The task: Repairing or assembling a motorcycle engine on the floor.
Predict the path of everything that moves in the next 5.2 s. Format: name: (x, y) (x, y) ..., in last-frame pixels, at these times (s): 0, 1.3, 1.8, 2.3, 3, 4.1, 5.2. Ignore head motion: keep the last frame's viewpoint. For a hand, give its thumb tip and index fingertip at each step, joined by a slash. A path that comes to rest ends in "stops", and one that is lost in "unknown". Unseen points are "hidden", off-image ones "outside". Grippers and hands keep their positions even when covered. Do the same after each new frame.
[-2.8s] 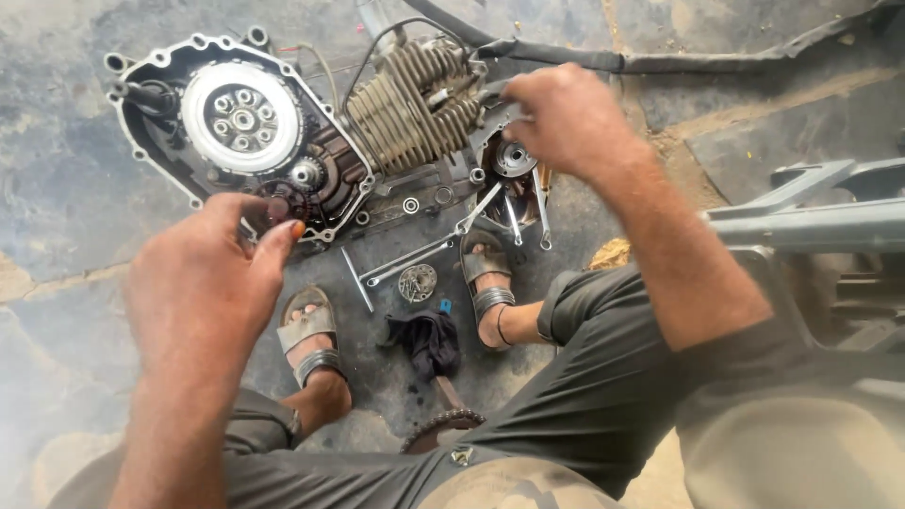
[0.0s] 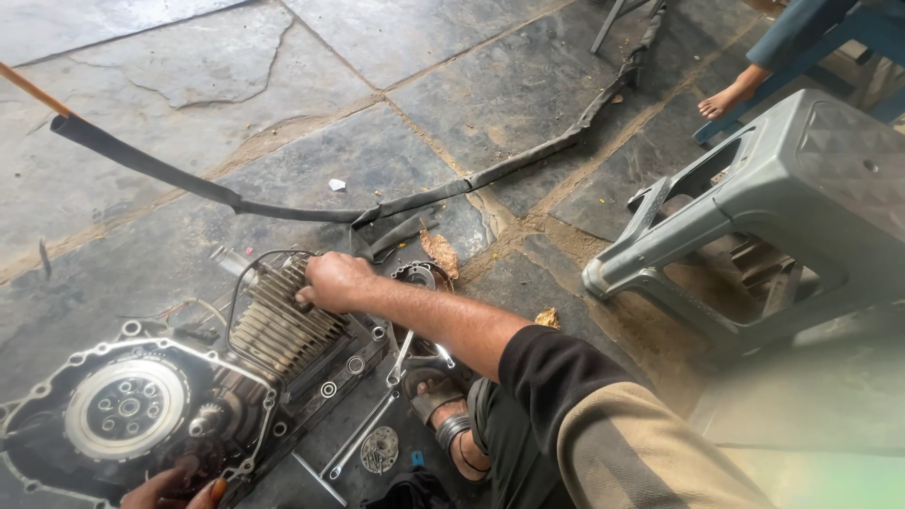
spark plug: (304, 300) (307, 300) (307, 300) (312, 302) (310, 296) (169, 410) (174, 408)
right hand: (299, 301)/(317, 295) (300, 304)/(314, 295) (301, 303)/(314, 297) (305, 312)/(311, 298) (313, 293)/(330, 292) (228, 383)/(225, 369) (232, 364)/(220, 344)

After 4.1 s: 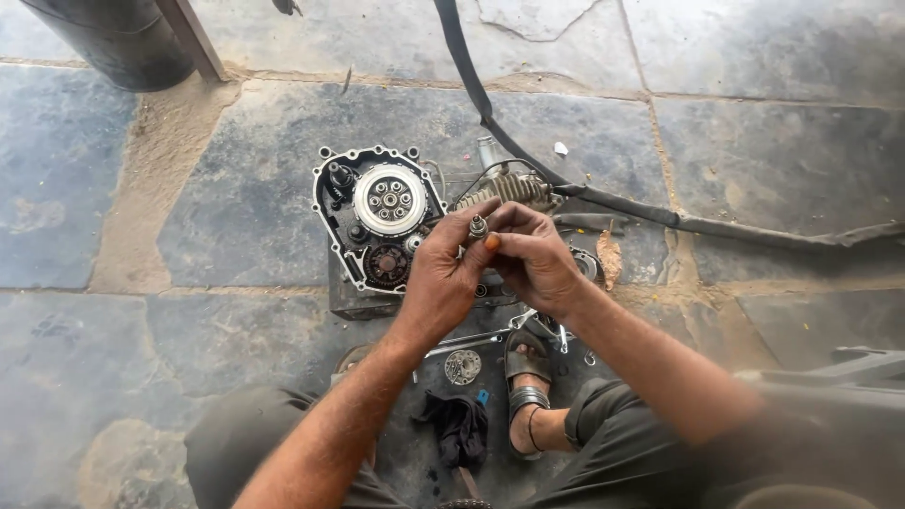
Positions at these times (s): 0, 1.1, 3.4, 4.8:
spark plug: (478, 226) (463, 228) hidden (583, 213)
left hand: (494, 238)/(496, 202) (475, 238)/(468, 215) unknown
right hand: (492, 237)/(495, 226) (502, 226)/(505, 207) (469, 258)/(492, 242) (587, 217)/(581, 211)

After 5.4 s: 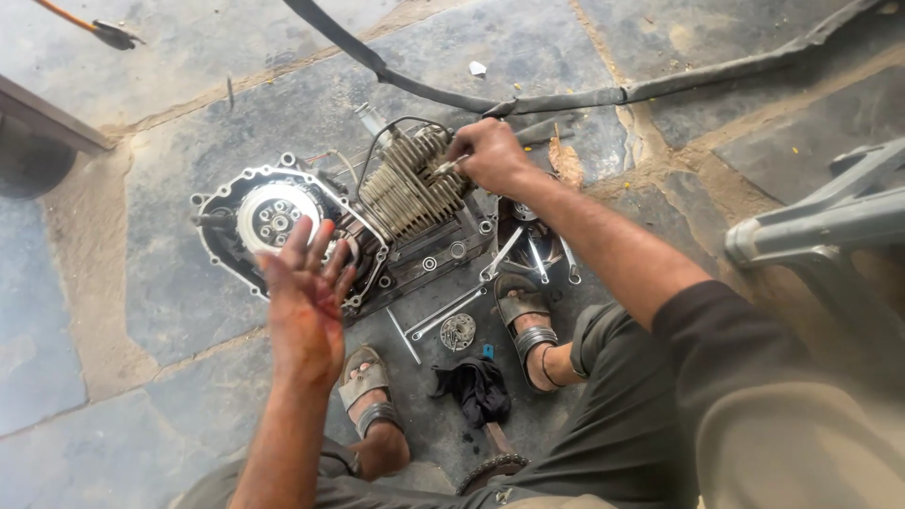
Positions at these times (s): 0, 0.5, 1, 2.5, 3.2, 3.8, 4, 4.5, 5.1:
left hand: (259, 254)/(303, 221) (217, 276)/(279, 248) (217, 269)/(289, 243) (193, 295)/(274, 262) (196, 294)/(274, 261) (197, 291)/(273, 259) stops
right hand: (458, 164)/(451, 160) (448, 151)/(438, 149) (441, 161)/(436, 156) (429, 173)/(451, 170) (438, 172)/(452, 166) (434, 169)/(451, 169) (430, 174)/(452, 169) (430, 171)/(451, 167) (440, 167)/(452, 165)

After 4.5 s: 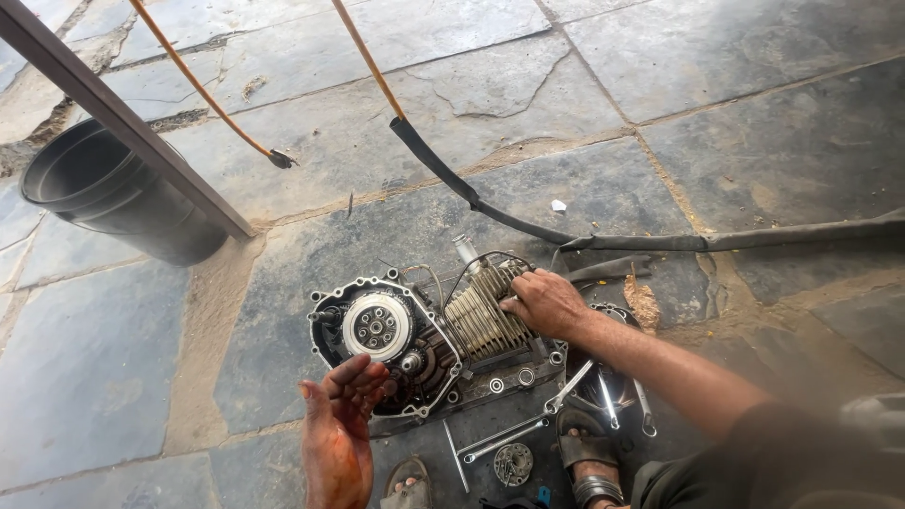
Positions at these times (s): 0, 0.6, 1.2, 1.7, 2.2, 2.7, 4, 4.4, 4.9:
left hand: (300, 383)/(364, 362) (296, 383)/(362, 361) (294, 384)/(361, 360) (293, 382)/(359, 357) (294, 381)/(359, 357) (295, 380)/(358, 356) (289, 381)/(350, 354) stops
right hand: (505, 301)/(525, 300) (515, 299)/(527, 298) (509, 295)/(523, 300) (508, 293)/(523, 299) (507, 300)/(524, 301) (509, 299)/(522, 302) (515, 293)/(527, 296) (517, 295)/(527, 297) (526, 298)/(534, 300)

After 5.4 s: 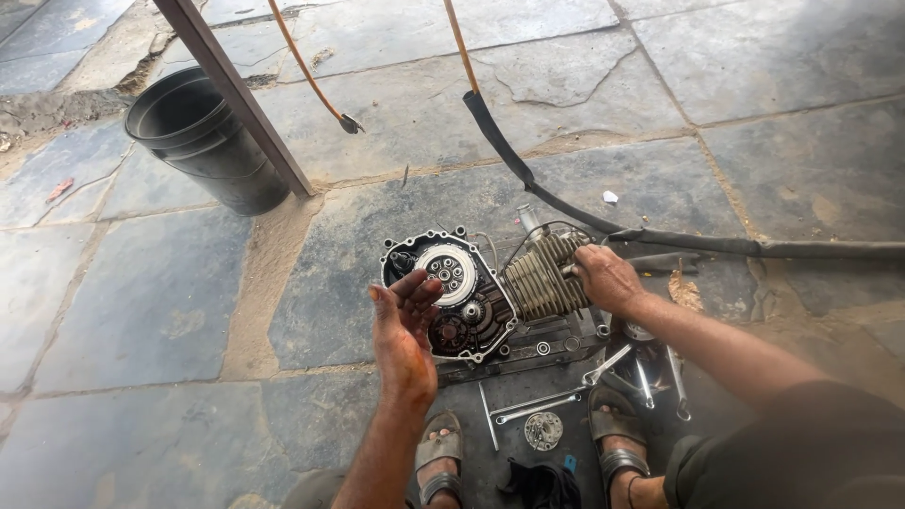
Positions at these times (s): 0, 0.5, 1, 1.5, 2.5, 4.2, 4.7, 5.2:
spark plug: (570, 269) (570, 268) (570, 263) (570, 264) (546, 263) (550, 263) (545, 270) (552, 264)
right hand: (574, 265)/(581, 268) (572, 267)/(583, 267) (571, 261)/(584, 268) (567, 264)/(581, 266) (543, 265)/(551, 261) (545, 268)/(550, 266) (545, 270)/(550, 269) (552, 263)/(556, 263)

